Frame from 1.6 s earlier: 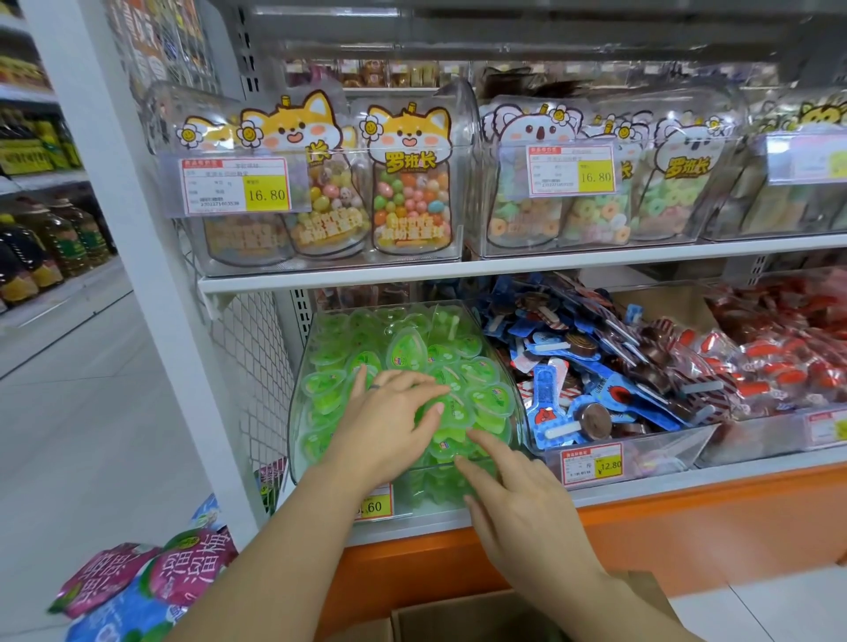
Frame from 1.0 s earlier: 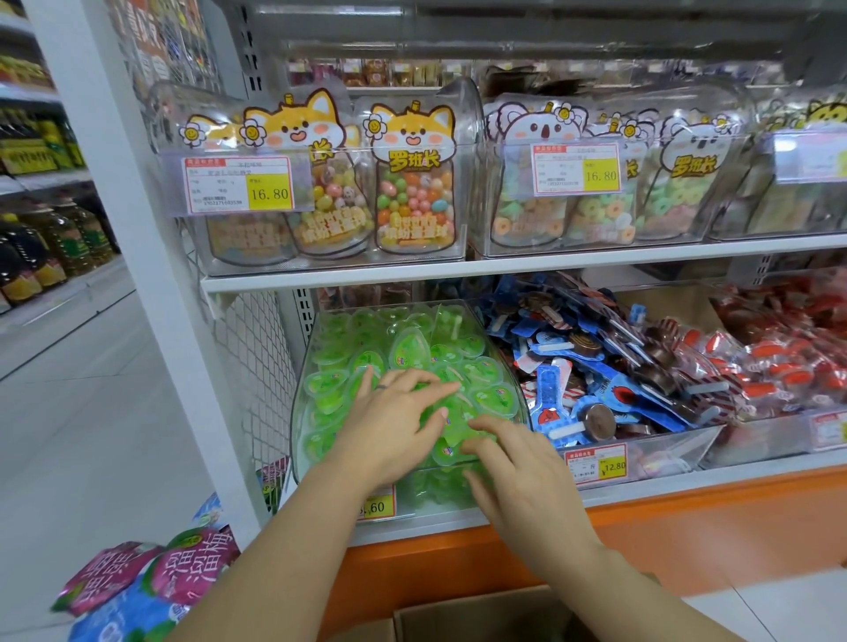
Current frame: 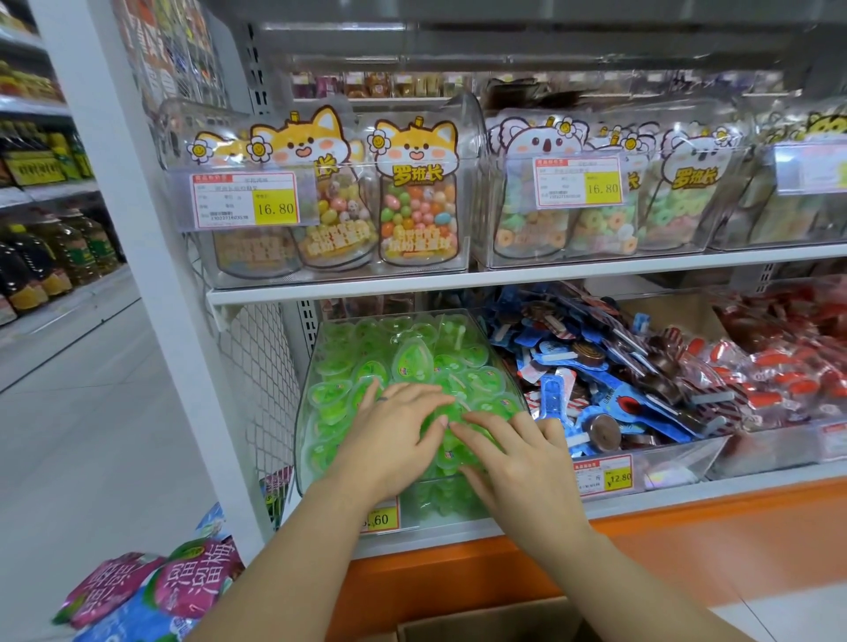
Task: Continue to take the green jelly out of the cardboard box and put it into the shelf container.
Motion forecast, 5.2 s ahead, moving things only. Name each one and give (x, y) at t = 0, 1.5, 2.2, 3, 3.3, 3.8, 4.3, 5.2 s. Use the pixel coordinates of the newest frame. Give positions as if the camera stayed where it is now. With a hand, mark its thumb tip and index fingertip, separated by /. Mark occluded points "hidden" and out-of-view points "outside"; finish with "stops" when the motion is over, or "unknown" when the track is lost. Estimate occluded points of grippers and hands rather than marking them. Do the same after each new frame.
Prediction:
green jelly cup: (412, 360) (410, 340) (396, 440) (414, 430) (414, 435) (416, 443) hidden hidden
left hand: (446, 408)/(460, 385) (390, 340)/(391, 339) (401, 403)/(407, 412) (437, 425)/(426, 393) (431, 437)/(435, 399) (437, 476)/(436, 406) (441, 467)/(437, 399) (439, 473)/(435, 406)
right hand: (463, 463)/(455, 422) (448, 468)/(451, 428) (460, 469)/(452, 425) (461, 464)/(455, 422) (456, 463)/(453, 423) (460, 463)/(456, 424) (463, 439)/(459, 428) (452, 449)/(466, 452)

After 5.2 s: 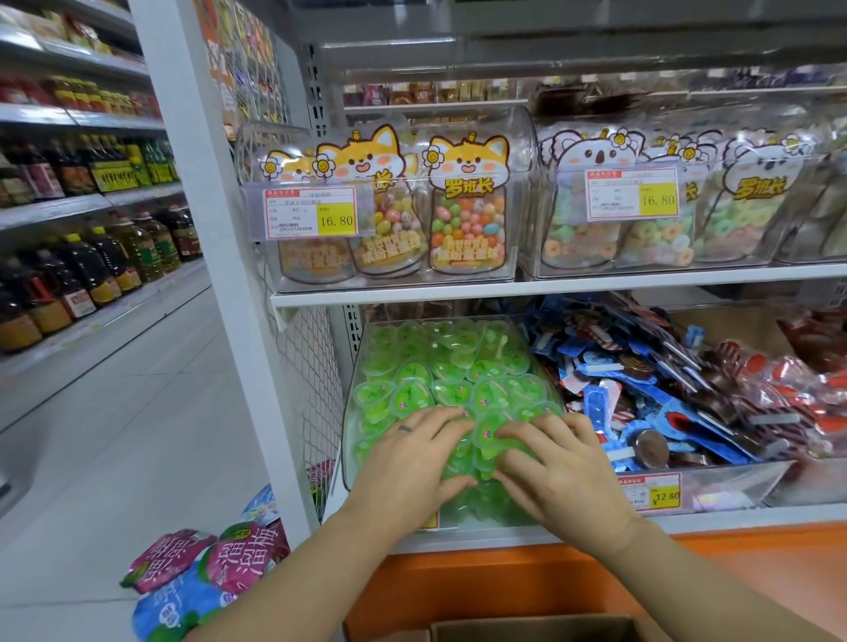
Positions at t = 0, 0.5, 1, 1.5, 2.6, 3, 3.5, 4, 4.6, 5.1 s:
green jelly cup: hidden hidden hidden hidden (458, 380) (434, 409) (404, 444) (405, 443) (406, 436) (407, 435)
left hand: (480, 477)/(477, 412) (477, 493)/(470, 425) (480, 448)/(473, 415) (477, 353)/(455, 330) (385, 444)/(372, 391) (382, 455)/(374, 405) (368, 451)/(368, 423) (365, 450)/(362, 422) (385, 454)/(370, 423) (401, 480)/(374, 420)
right hand: (493, 455)/(507, 459) (504, 438)/(496, 433) (498, 443)/(498, 425) (489, 351)/(491, 304) (449, 399)/(464, 372) (423, 428)/(419, 388) (396, 449)/(394, 417) (395, 456)/(406, 429) (398, 459)/(422, 436) (406, 468)/(420, 432)

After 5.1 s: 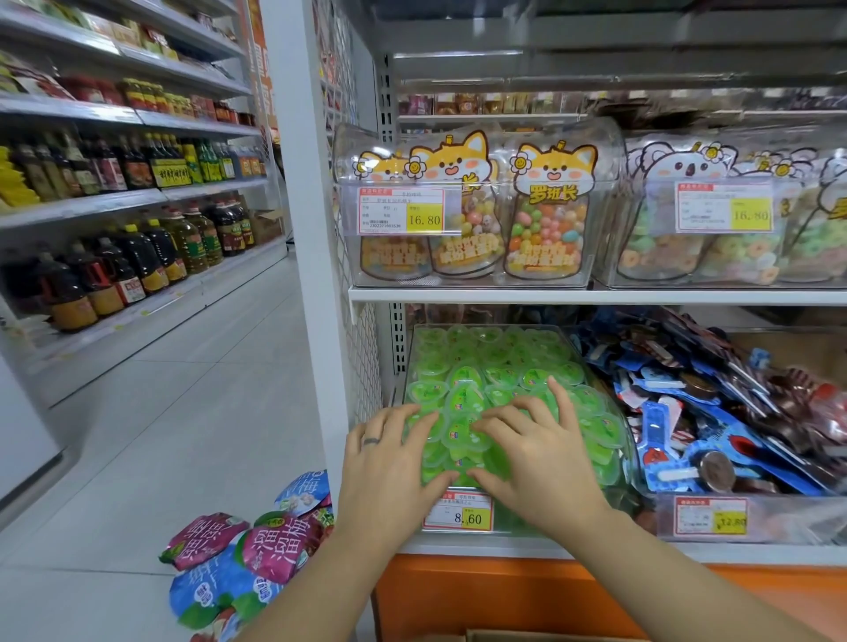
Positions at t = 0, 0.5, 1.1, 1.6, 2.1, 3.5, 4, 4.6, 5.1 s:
handful of green and white jelly cups: hidden hidden hidden hidden outside outside outside outside (512, 441)
handful of green jelly cups: hidden hidden hidden hidden outside outside outside outside (607, 410)
left hand: (456, 479)/(431, 418) (460, 478)/(436, 414) (544, 528)/(537, 488) outside outside outside outside outside/(594, 614) (499, 447)/(508, 402)
right hand: (465, 467)/(478, 433) (469, 484)/(477, 438) (616, 505)/(620, 478) outside outside outside outside outside (609, 397)/(614, 380)

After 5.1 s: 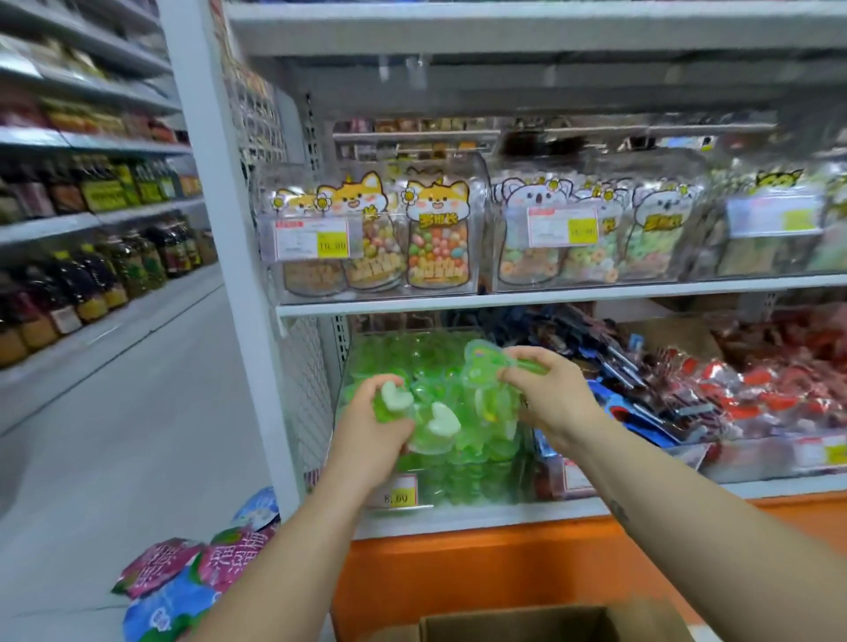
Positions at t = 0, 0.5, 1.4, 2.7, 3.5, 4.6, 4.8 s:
handful of green and white jelly cups: (417, 416) (406, 368) (410, 377) hidden hidden hidden hidden
handful of green jelly cups: (491, 384) (458, 358) (442, 349) hidden hidden hidden hidden
green jelly cup: hidden hidden hidden (495, 350) (470, 431) (464, 429) (464, 423)
green jelly cup: hidden hidden hidden hidden (418, 354) (405, 370) (405, 373)
left hand: (408, 423)/(411, 384) (400, 369)/(388, 334) (405, 388)/(395, 338) (465, 414)/(445, 384) (471, 385)/(455, 350) (423, 373)/(397, 341) (421, 376)/(397, 344)
right hand: (493, 374)/(493, 360) (454, 357)/(453, 336) (435, 368)/(425, 350) (486, 357)/(482, 328) (472, 448)/(483, 433) (457, 442)/(474, 429) (457, 437)/(472, 419)

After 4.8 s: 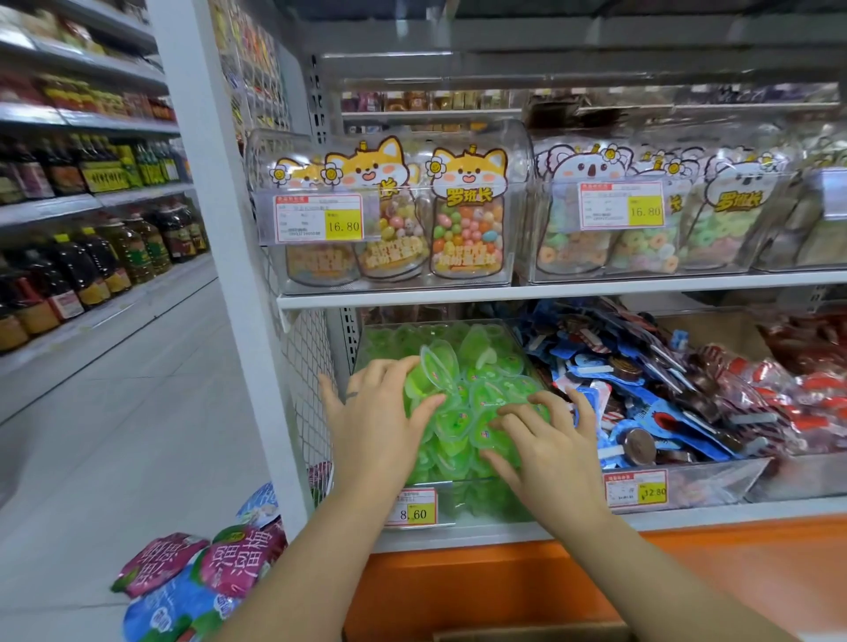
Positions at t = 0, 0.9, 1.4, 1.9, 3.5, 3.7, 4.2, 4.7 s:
green jelly cup: (425, 380) (473, 391) (429, 384) (388, 419) (377, 317) (374, 319) stops
left hand: (446, 386)/(417, 347) (476, 414)/(472, 371) (416, 404)/(423, 364) (373, 399)/(375, 416) (349, 353)/(360, 340) stops
right hand: (485, 454)/(502, 434) (456, 404)/(464, 356) (409, 405)/(440, 358) (378, 461)/(364, 371) (355, 341)/(382, 313) (358, 337)/(383, 323) (366, 326)/(384, 308) (404, 323)/(403, 323)

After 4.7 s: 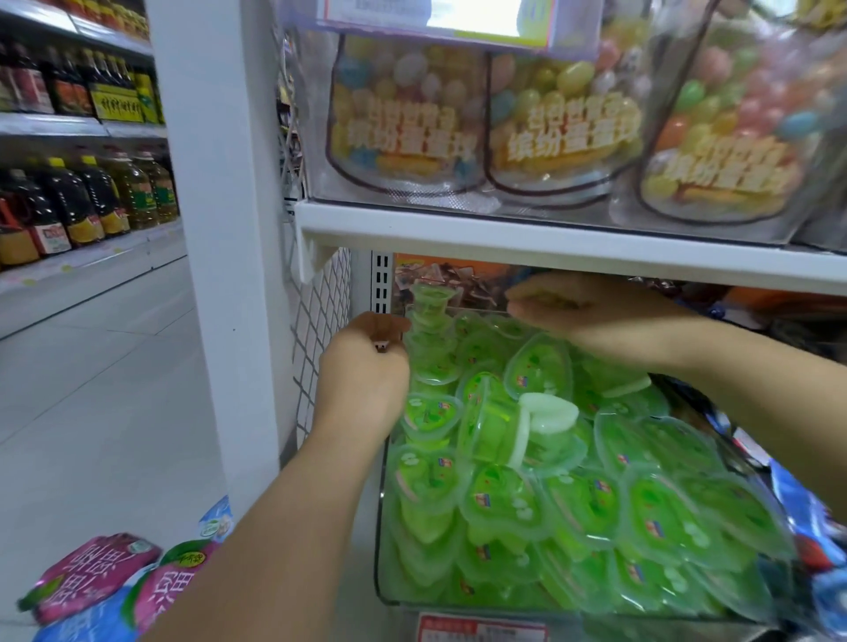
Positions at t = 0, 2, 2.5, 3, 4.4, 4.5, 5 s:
green jelly cup: hidden (477, 306) (477, 303) (480, 301) (555, 301) (546, 299) (517, 313)
left hand: (390, 335)/(409, 317) (409, 325)/(437, 273) (412, 328)/(434, 273) (422, 323)/(437, 274) (471, 319)/(487, 277) (473, 318)/(493, 278) (468, 325)/(490, 290)
right hand: (499, 306)/(491, 306) (479, 292)/(474, 284) (462, 305)/(472, 275) (458, 311)/(473, 311) (543, 324)/(551, 286) (535, 318)/(541, 275) (532, 325)/(516, 290)

